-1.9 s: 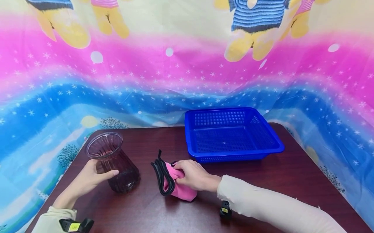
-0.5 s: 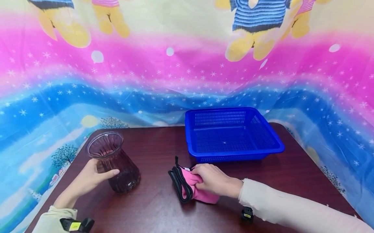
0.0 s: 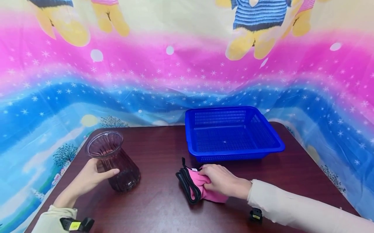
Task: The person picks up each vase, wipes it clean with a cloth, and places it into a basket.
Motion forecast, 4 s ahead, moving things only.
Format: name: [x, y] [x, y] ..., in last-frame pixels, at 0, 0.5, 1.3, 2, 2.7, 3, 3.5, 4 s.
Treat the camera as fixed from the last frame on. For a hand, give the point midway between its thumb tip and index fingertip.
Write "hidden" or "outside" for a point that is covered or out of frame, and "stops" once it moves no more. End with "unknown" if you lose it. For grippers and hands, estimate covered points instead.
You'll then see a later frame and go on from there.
pink cloth with black trim: [202, 186] [209, 185] [219, 185] [217, 186] [219, 188] stops
right hand: [203, 182] [211, 183] [220, 180] [220, 183] [221, 189] [222, 188] [226, 175] [235, 160]

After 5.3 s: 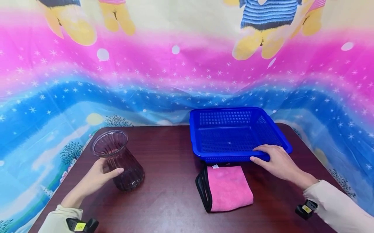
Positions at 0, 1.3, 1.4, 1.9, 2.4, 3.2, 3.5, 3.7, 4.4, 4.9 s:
purple ribbed glass vase: [120, 162] [120, 162] [121, 162] [125, 159] [128, 153] [135, 143] [139, 138] [143, 135] [153, 127] [163, 122]
left hand: [122, 161] [126, 162] [126, 162] [130, 160] [133, 154] [141, 145] [144, 141] [148, 138] [158, 129] [167, 125]

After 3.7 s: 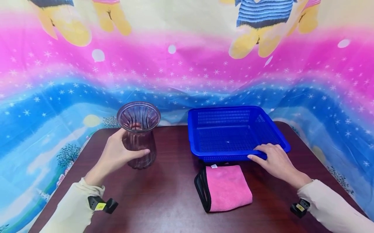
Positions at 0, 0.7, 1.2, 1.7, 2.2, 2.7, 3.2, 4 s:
purple ribbed glass vase: [140, 136] [150, 128] [160, 122] [168, 119] [178, 116] [190, 114] [202, 113] [215, 116]
left hand: [145, 138] [155, 130] [164, 125] [173, 121] [183, 117] [194, 115] [205, 113] [218, 115]

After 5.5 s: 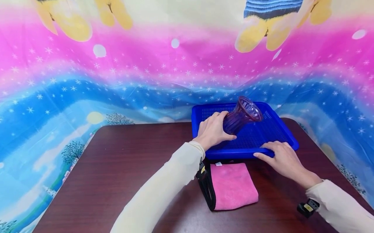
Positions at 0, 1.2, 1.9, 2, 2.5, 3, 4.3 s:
purple ribbed glass vase: [233, 122] [235, 129] [235, 134] [234, 135] [234, 136] [234, 138] [235, 141]
left hand: [235, 125] [238, 131] [239, 136] [239, 136] [238, 138] stops

